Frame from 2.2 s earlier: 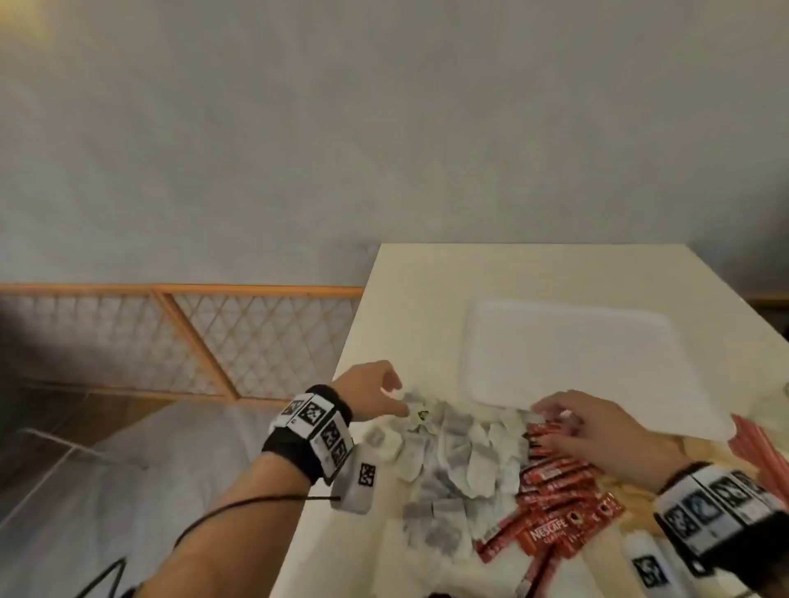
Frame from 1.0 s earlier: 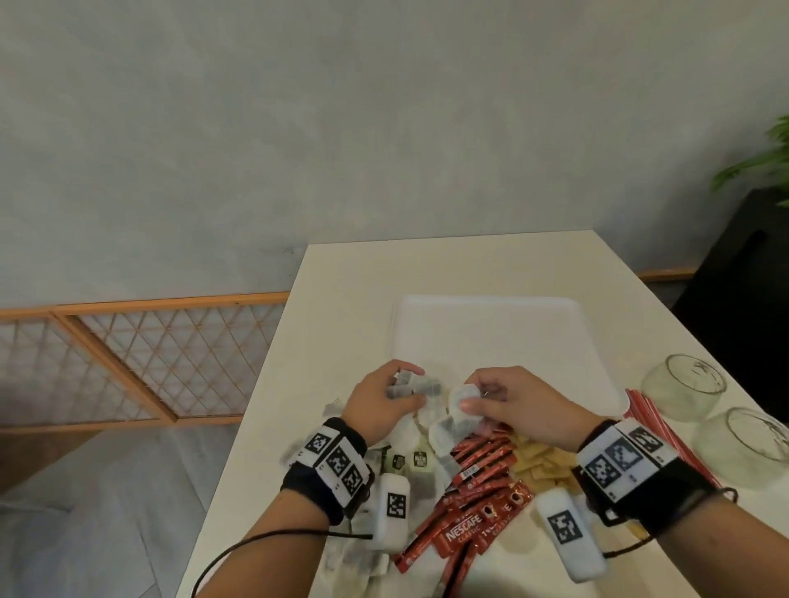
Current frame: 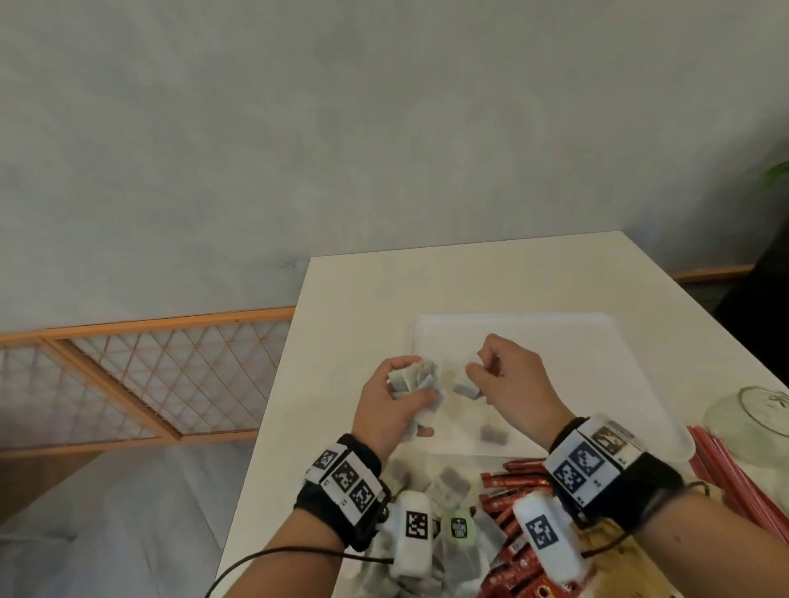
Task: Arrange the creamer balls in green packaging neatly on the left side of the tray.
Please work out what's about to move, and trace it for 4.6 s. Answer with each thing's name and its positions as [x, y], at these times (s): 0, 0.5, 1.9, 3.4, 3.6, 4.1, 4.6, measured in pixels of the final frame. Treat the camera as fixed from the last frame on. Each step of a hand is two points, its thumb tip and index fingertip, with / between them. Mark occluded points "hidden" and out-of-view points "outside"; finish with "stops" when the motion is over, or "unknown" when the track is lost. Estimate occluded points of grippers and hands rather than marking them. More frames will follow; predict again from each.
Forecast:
green-tagged tea bag: hidden [426, 348] [421, 307] stops
green-tagged tea bag: hidden hidden [428, 331] [433, 333] [436, 327] [454, 319] [442, 313]
left hand: [438, 395]/[423, 365] [431, 354]/[423, 337] [427, 328]/[428, 330] [429, 338]/[428, 337] [429, 329]/[426, 331] [405, 325]/[403, 328] [406, 320]/[407, 322]
right hand: [471, 365]/[492, 375] [432, 346]/[421, 336] [431, 307]/[431, 315] [436, 339]/[429, 320] [433, 329]/[438, 322] [463, 311]/[462, 314] [440, 314]/[440, 304]

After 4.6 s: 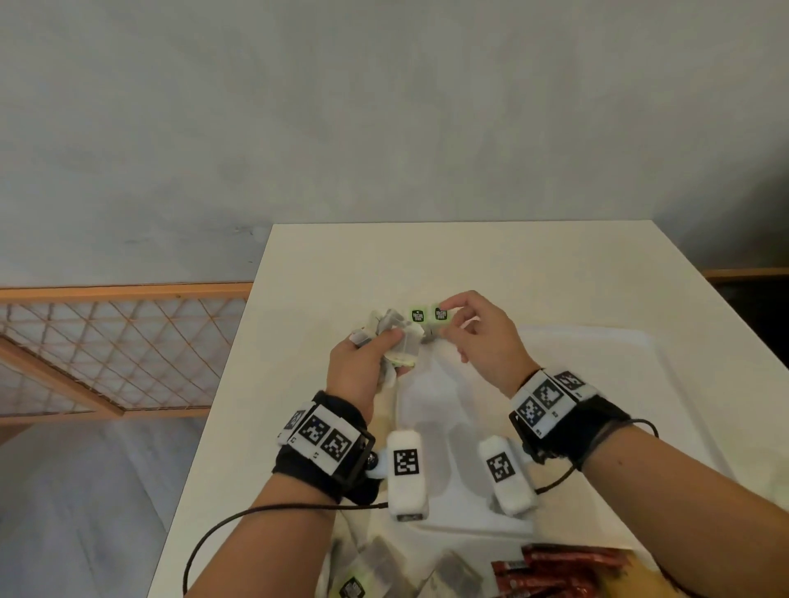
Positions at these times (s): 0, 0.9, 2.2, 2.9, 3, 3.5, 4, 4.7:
green-tagged tea bag: [402, 344] [440, 362] [417, 323] stops
green-tagged tea bag: hidden [369, 353] [441, 358] [481, 329] [473, 321] stops
green-tagged tea bag: hidden hidden hidden hidden [429, 355] [449, 353] [459, 362] [446, 327]
left hand: [398, 334]/[398, 334] [380, 358]/[376, 367] [414, 348]/[427, 361] [421, 333]/[426, 362] [420, 331]/[420, 366] [436, 347]/[442, 372] [434, 342]/[437, 356] [406, 350]/[411, 339]
right hand: [443, 327]/[443, 314] [444, 356]/[452, 354] [461, 355]/[461, 357] [483, 313]/[476, 316] [476, 305]/[469, 307] [477, 359]/[458, 329] [474, 358]/[479, 360] [450, 323]/[443, 294]

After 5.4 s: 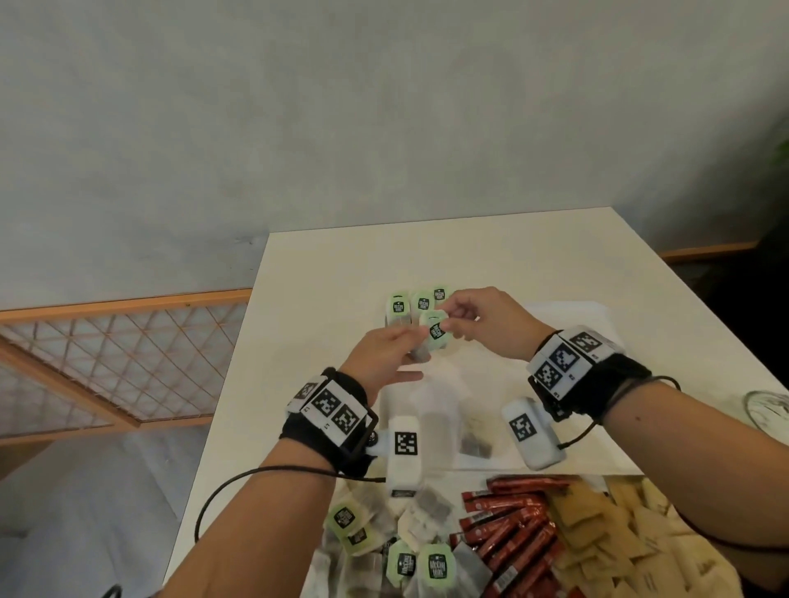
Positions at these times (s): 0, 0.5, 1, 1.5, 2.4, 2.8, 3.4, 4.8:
green-tagged tea bag: [434, 332] [432, 342] [447, 318] [446, 316] [445, 304] stops
green-tagged tea bag: [419, 349] [421, 319] [410, 326] [421, 317] stops
green-tagged tea bag: [477, 436] [477, 436] [477, 436] [477, 436] [476, 431] [472, 448] [430, 441] [418, 351]
green-tagged tea bag: hidden hidden hidden hidden hidden hidden [415, 454] [403, 349]
left hand: [425, 328]/[431, 337] [425, 319]/[415, 329] [401, 320]/[401, 323] [413, 311]/[411, 314] [441, 506]/[423, 471] [427, 517]/[398, 507] [438, 439]/[421, 415] [406, 343]/[405, 327]
right hand: [442, 325]/[440, 320] [442, 330]/[449, 326] [450, 302]/[449, 300] [450, 297]/[447, 296] [470, 464]/[474, 417] [460, 442]/[480, 445] [442, 431]/[433, 421] [420, 350]/[412, 329]

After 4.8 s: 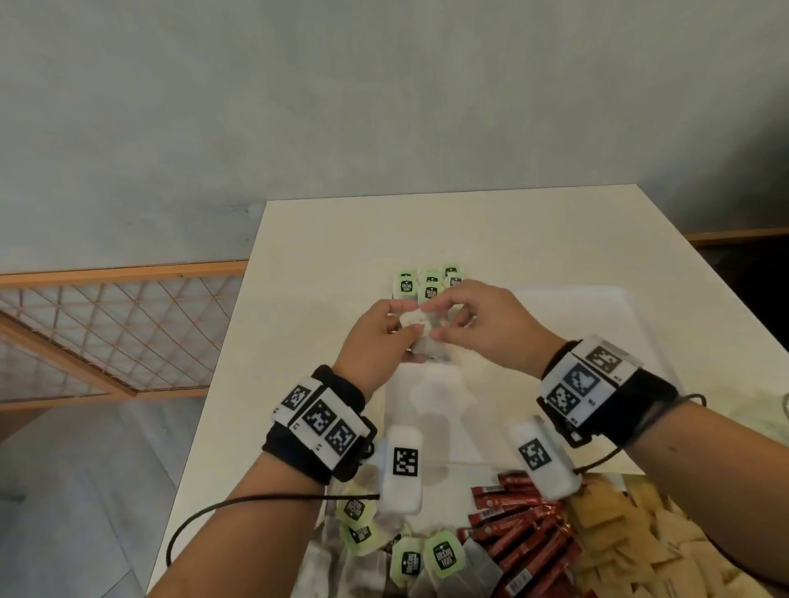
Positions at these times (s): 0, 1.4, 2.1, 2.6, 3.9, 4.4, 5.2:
green-tagged tea bag: [429, 335] [407, 303] stops
green-tagged tea bag: [417, 335] [386, 330] [445, 338] [433, 309] stops
green-tagged tea bag: hidden hidden hidden hidden [482, 570] [481, 581] outside
left hand: [416, 326]/[415, 309] [373, 314]/[371, 300] [412, 316]/[416, 320] [400, 320]/[392, 303] [445, 552]/[426, 560] [460, 549]/[459, 556] [373, 537]/[392, 486]
right hand: [432, 335]/[424, 312] [413, 298]/[406, 279] [444, 326]/[438, 325] [438, 289]/[428, 289] [495, 577]/[504, 560] outside [488, 586]/[484, 568]

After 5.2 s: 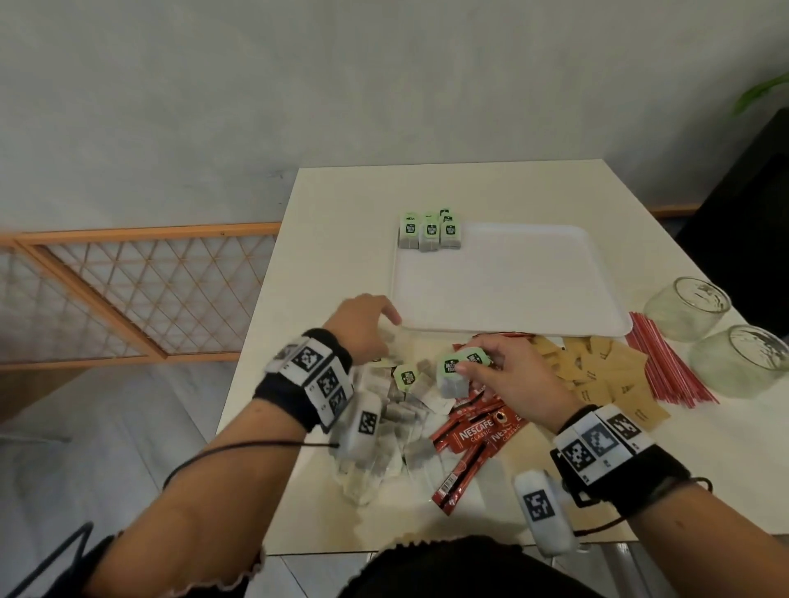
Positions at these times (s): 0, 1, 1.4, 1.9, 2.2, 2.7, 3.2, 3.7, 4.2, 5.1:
green-tagged tea bag: [473, 358] [466, 336] [445, 301] [437, 275] [444, 244] [453, 239] [452, 234] stops
green-tagged tea bag: [451, 375] [446, 352] [427, 318] [421, 285] [421, 273] [421, 256] [427, 251] [435, 270] [430, 238] [431, 236]
green-tagged tea bag: hidden hidden hidden hidden [416, 264] [405, 255] [408, 250] [397, 267] [394, 268] [437, 256]
left hand: [383, 349]/[397, 320] [394, 325]/[383, 312] [421, 306]/[417, 311] [435, 285]/[430, 285] [427, 263]/[424, 266] [419, 254]/[416, 259] [423, 250]/[421, 250] [409, 260]/[407, 265] [396, 266]/[401, 273] [416, 270]/[419, 267]
right hand: [457, 364]/[455, 358] [452, 344]/[448, 340] [434, 311]/[435, 305] [440, 269]/[439, 264] [456, 231]/[456, 231] [460, 226]/[454, 226] [438, 225]/[435, 226] [435, 259]/[436, 258] [437, 230]/[435, 230] [443, 246]/[440, 244]

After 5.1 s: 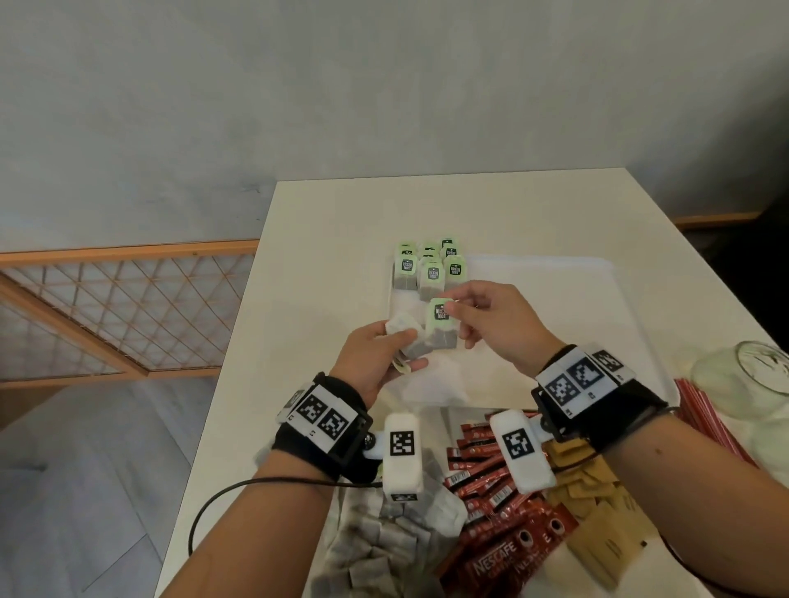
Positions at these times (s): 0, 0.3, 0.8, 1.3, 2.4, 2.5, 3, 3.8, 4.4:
green-tagged tea bag: [441, 321] [437, 331] [405, 277] stops
green-tagged tea bag: [406, 334] [382, 327] [375, 316] [405, 313] [460, 322] [460, 317] [455, 288] [456, 281] [456, 281]
green-tagged tea bag: hidden hidden hidden hidden hidden [440, 328] [409, 312] [448, 314] [435, 320]
left hand: [416, 334]/[418, 328] [384, 321]/[385, 324] [379, 312]/[377, 315] [405, 313]/[408, 313] [451, 317]/[455, 329] [435, 311]/[441, 321] [403, 305]/[406, 308] [450, 317]/[450, 315] [429, 311]/[429, 323]
right hand: [448, 306]/[445, 301] [442, 314]/[442, 315] [412, 260]/[407, 264] [418, 305]/[421, 311] [467, 309]/[471, 311] [466, 307]/[470, 312] [462, 279]/[466, 278] [452, 307]/[456, 315] [437, 302]/[437, 303]

